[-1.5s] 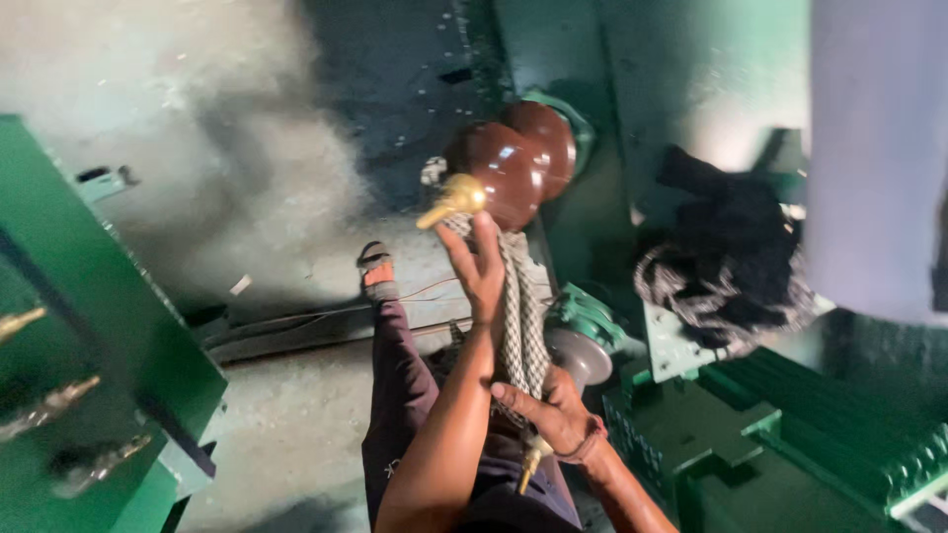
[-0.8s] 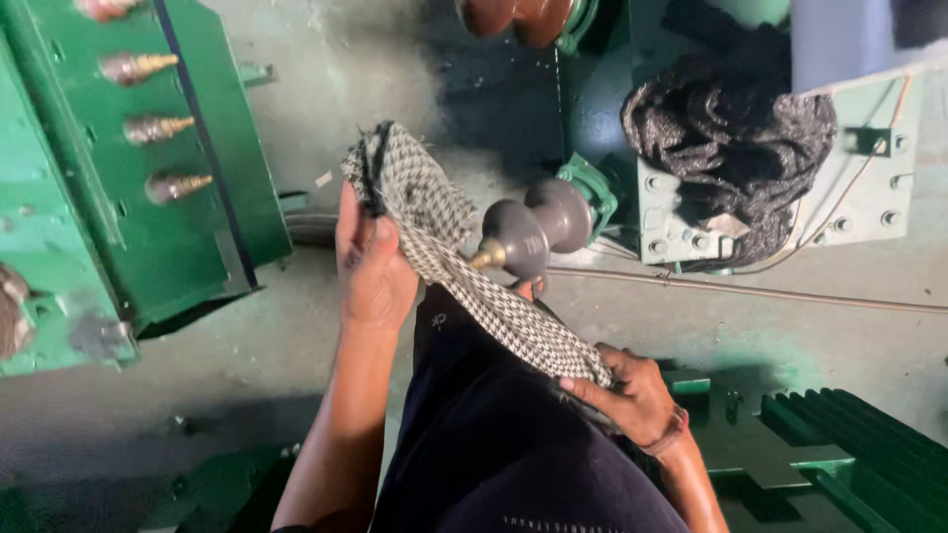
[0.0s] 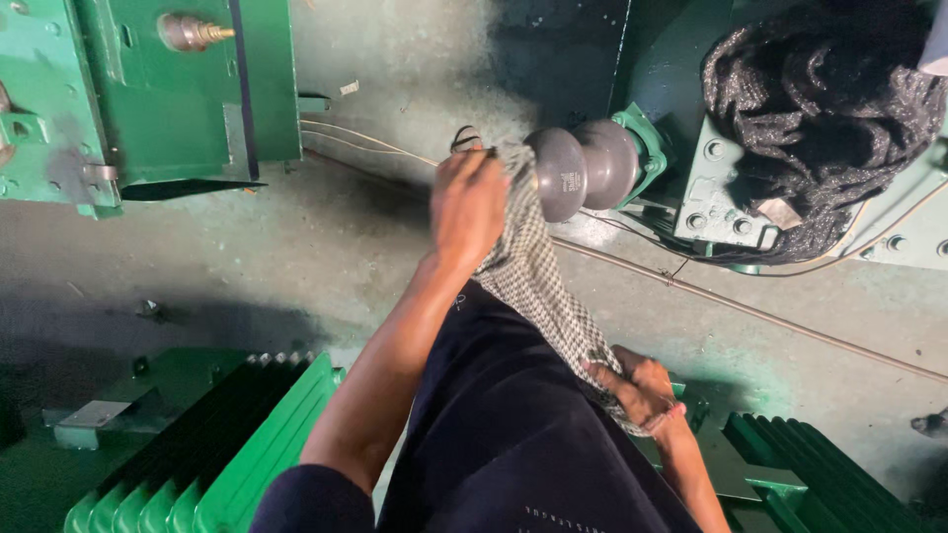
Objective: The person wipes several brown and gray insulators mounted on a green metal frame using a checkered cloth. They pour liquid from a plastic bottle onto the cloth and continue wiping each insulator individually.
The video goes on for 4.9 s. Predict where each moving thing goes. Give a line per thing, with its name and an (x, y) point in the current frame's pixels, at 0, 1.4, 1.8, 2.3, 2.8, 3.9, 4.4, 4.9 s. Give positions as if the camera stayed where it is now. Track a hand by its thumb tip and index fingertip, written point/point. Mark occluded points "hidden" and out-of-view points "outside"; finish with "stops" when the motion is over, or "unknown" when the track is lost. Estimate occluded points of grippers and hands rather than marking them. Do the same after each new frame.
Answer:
checkered cloth: (532, 281) (606, 248) (602, 261) (605, 255) (606, 268) (619, 265) (612, 287) (570, 269)
left hand: (509, 190)/(497, 183) (560, 152)/(543, 104) (576, 179)/(575, 127) (576, 152)/(560, 101) (588, 187)/(596, 130) (587, 161)/(568, 112) (590, 215)/(594, 174) (508, 184)/(512, 168)
right hand: (591, 370)/(608, 370) (613, 314)/(607, 317) (619, 311)/(614, 311) (622, 325)/(624, 327) (627, 328)/(625, 316) (652, 330)/(649, 319) (642, 340)/(641, 334) (594, 333)/(603, 327)

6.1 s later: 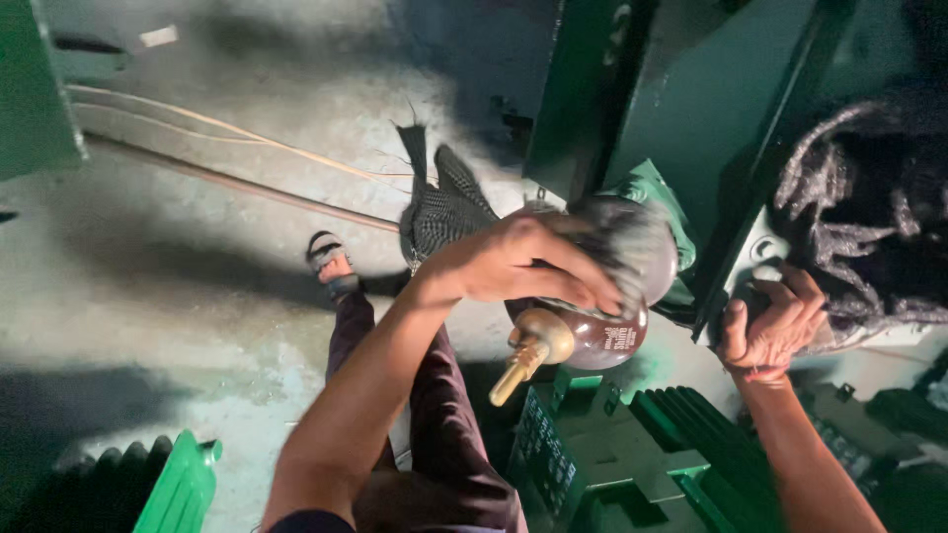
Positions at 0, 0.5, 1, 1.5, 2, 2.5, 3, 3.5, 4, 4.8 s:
checkered cloth: (462, 216) (505, 192) (472, 278) (511, 285) (491, 293) (588, 241) (566, 257) (599, 271) (584, 262) (478, 351)
left hand: (579, 323)/(606, 315) (602, 326)/(630, 295) (613, 333)/(517, 267) (576, 323)/(555, 312) (587, 301)/(618, 275) (538, 276)/(581, 227) (513, 330)/(576, 203) (580, 275)/(606, 240) (617, 278)/(573, 218) (610, 288)/(494, 251)
right hand: (734, 299)/(768, 278) (734, 298)/(764, 282) (728, 267)/(760, 245) (727, 254)/(757, 233) (718, 257)/(750, 237) (694, 255)/(727, 233) (688, 249)/(717, 231) (684, 258)/(719, 237) (689, 250)/(724, 234) (701, 251)/(737, 229)

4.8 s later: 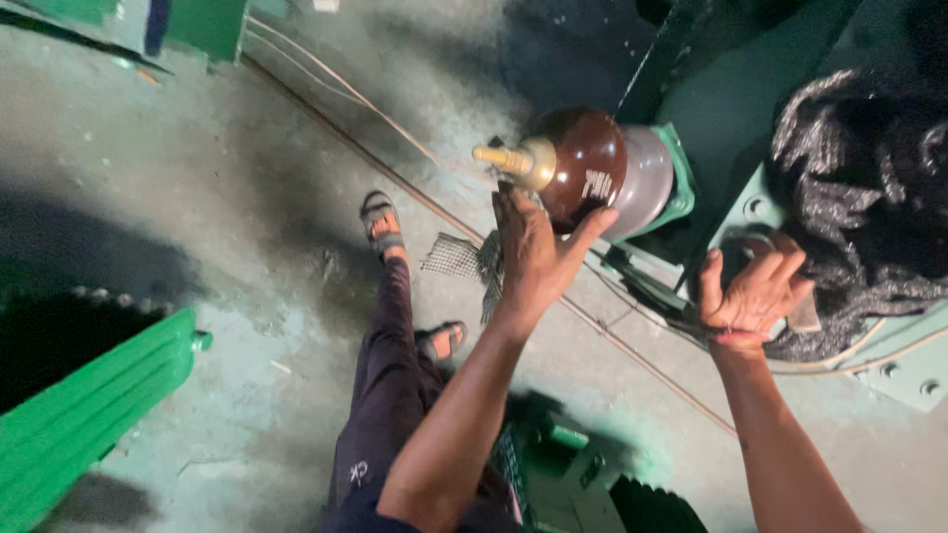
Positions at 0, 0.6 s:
checkered cloth: (483, 261) (489, 190)
left hand: (615, 227)/(525, 182) (599, 250)/(535, 184)

